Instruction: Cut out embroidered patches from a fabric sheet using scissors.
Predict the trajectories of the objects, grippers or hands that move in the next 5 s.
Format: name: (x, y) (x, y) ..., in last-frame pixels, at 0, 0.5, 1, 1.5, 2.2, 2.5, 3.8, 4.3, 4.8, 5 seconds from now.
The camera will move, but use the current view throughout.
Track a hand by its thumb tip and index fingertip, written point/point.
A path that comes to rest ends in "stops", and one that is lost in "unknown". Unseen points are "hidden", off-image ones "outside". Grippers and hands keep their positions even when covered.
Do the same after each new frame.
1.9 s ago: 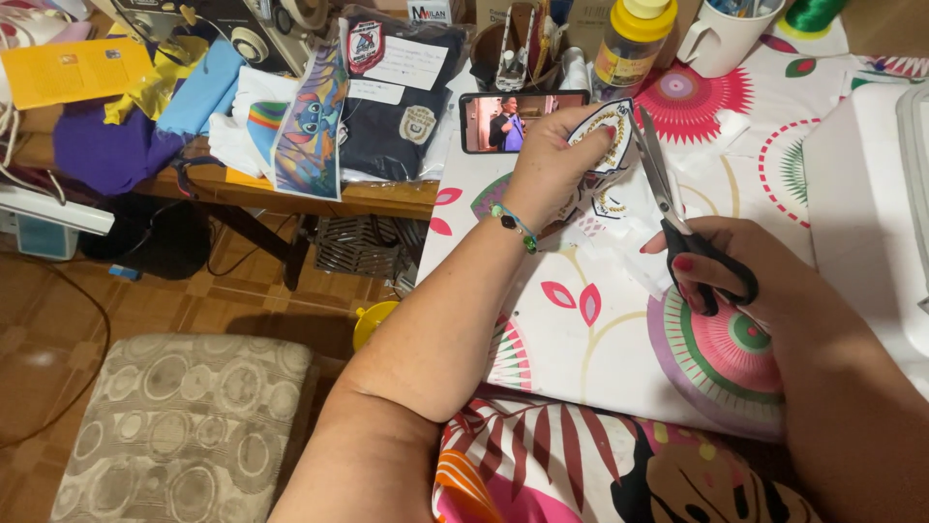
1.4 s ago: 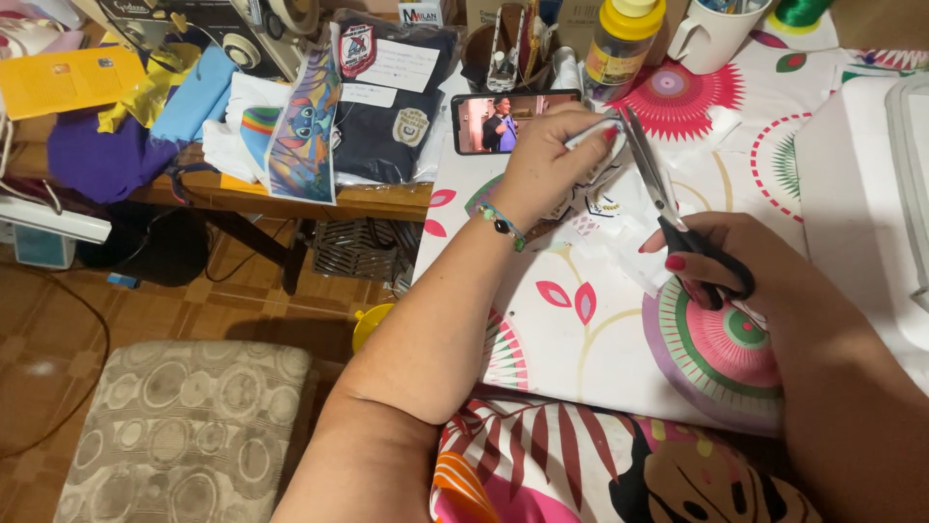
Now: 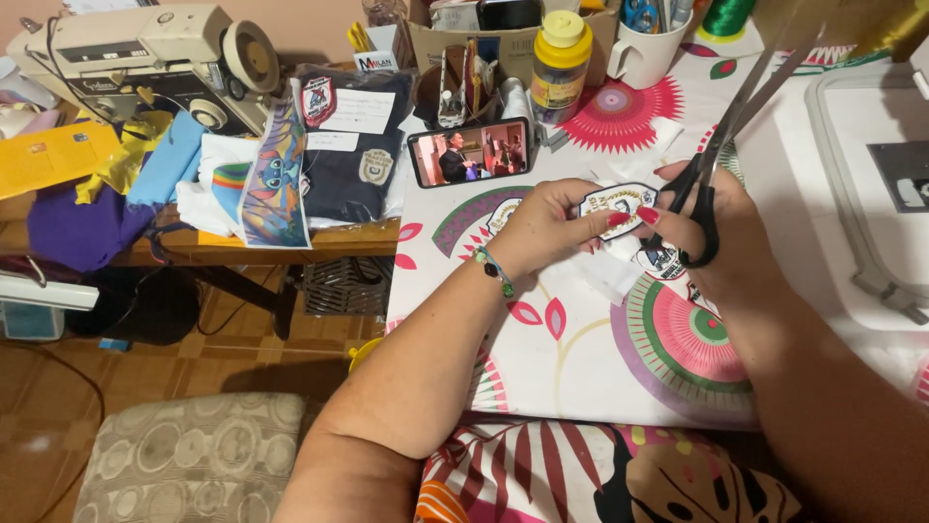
black-handled scissors: (708, 157) (721, 152) (734, 150) (730, 148) (736, 149) (714, 149) (657, 262) (666, 323) (664, 316) (664, 313)
white and gold embroidered shield patch: (617, 209) (631, 219) (642, 221) (643, 235) (642, 218) (618, 188) (620, 221) (621, 220) stops
left hand: (617, 217)/(622, 212) (630, 236)/(624, 231) (632, 248)/(623, 244) (638, 270)/(629, 264) (627, 246)/(593, 245) (594, 188)/(593, 184) (618, 215)/(626, 209) (621, 214)/(630, 210) (627, 224)/(637, 213) (628, 224)/(637, 212)
right hand: (656, 218)/(666, 177) (661, 201)/(674, 174) (677, 195)/(687, 168) (672, 197)/(683, 172) (677, 191)/(690, 169) (656, 208)/(662, 182) (685, 343)/(624, 281) (683, 372)/(644, 363) (682, 364)/(639, 349) (684, 363)/(639, 350)

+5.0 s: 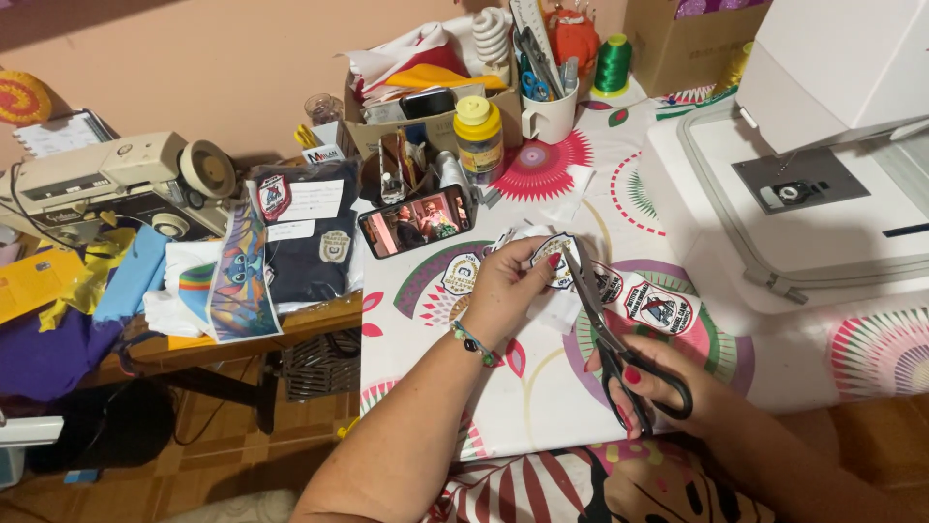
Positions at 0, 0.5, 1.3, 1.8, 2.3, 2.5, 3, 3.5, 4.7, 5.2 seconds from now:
white and gold embroidered shield patch: (556, 260) (557, 260) (567, 262) (561, 256) (547, 260) (544, 262) (541, 265) (538, 266) (540, 276) (550, 279)
left hand: (556, 260)/(563, 248) (556, 260)/(563, 247) (567, 269)/(573, 250) (556, 262)/(561, 241) (544, 262)/(552, 227) (540, 261)/(542, 239) (535, 260)/(550, 239) (539, 264)/(555, 250) (543, 276)/(552, 279) (558, 279)/(557, 284)
right hand: (623, 373)/(590, 369) (620, 371)/(591, 368) (592, 372)/(591, 358) (614, 368)/(594, 360) (598, 379)/(586, 369) (598, 377)/(587, 370) (600, 378)/(587, 369) (602, 383)/(588, 369) (588, 385)/(584, 371) (604, 380)/(591, 364)

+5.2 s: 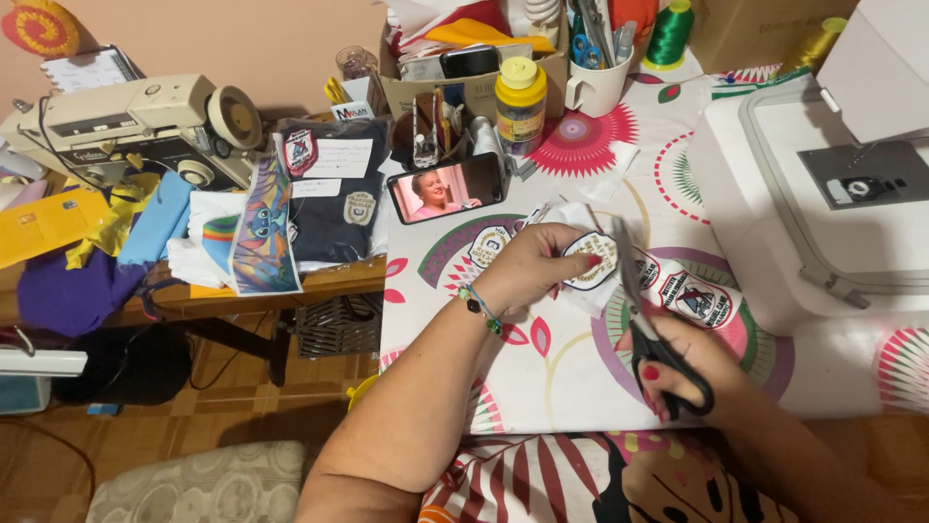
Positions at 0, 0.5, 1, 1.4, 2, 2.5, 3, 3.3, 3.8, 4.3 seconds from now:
black-handled scissors: (639, 320) (659, 313) (660, 310) (659, 310) (660, 310) (639, 326) (666, 174) (635, 198) (652, 191) (582, 266)
white and gold embroidered shield patch: (589, 260) (594, 252) (600, 243) (601, 243) (601, 243) (595, 240) (595, 214) (602, 222) (600, 222) (532, 180)
left hand: (598, 260)/(597, 266) (596, 255)/(594, 247) (579, 243)/(594, 242) (576, 244)/(592, 241) (574, 244)/(592, 238) (581, 228)/(565, 252) (595, 236)/(586, 217) (583, 225)/(583, 220) (593, 237)/(596, 240) (533, 195)/(534, 190)
right hand: (637, 369)/(622, 351) (672, 354)/(636, 335) (671, 354)/(638, 335) (669, 355)/(638, 335) (668, 357)/(638, 336) (651, 388)/(623, 364) (629, 232)/(641, 190) (606, 252)/(606, 230) (621, 249)/(631, 215) (587, 314)/(578, 297)

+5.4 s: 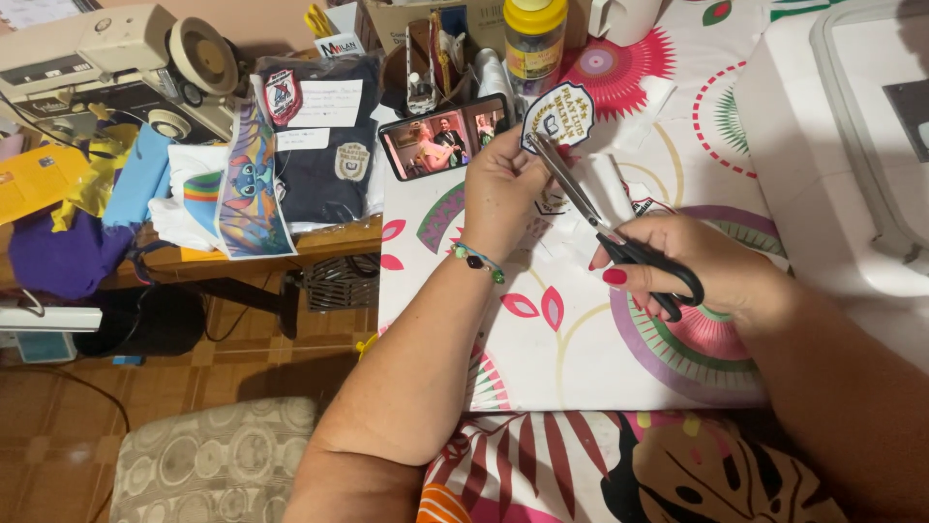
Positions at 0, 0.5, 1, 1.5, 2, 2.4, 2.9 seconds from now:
white and gold embroidered shield patch: (559, 118) (560, 118) (578, 133) (555, 116) stops
left hand: (549, 160)/(562, 133) (563, 161)/(562, 135) (575, 169)/(566, 176) (552, 159)/(556, 144) (555, 162)/(564, 144) (562, 161)/(557, 163) (559, 152)/(561, 145)

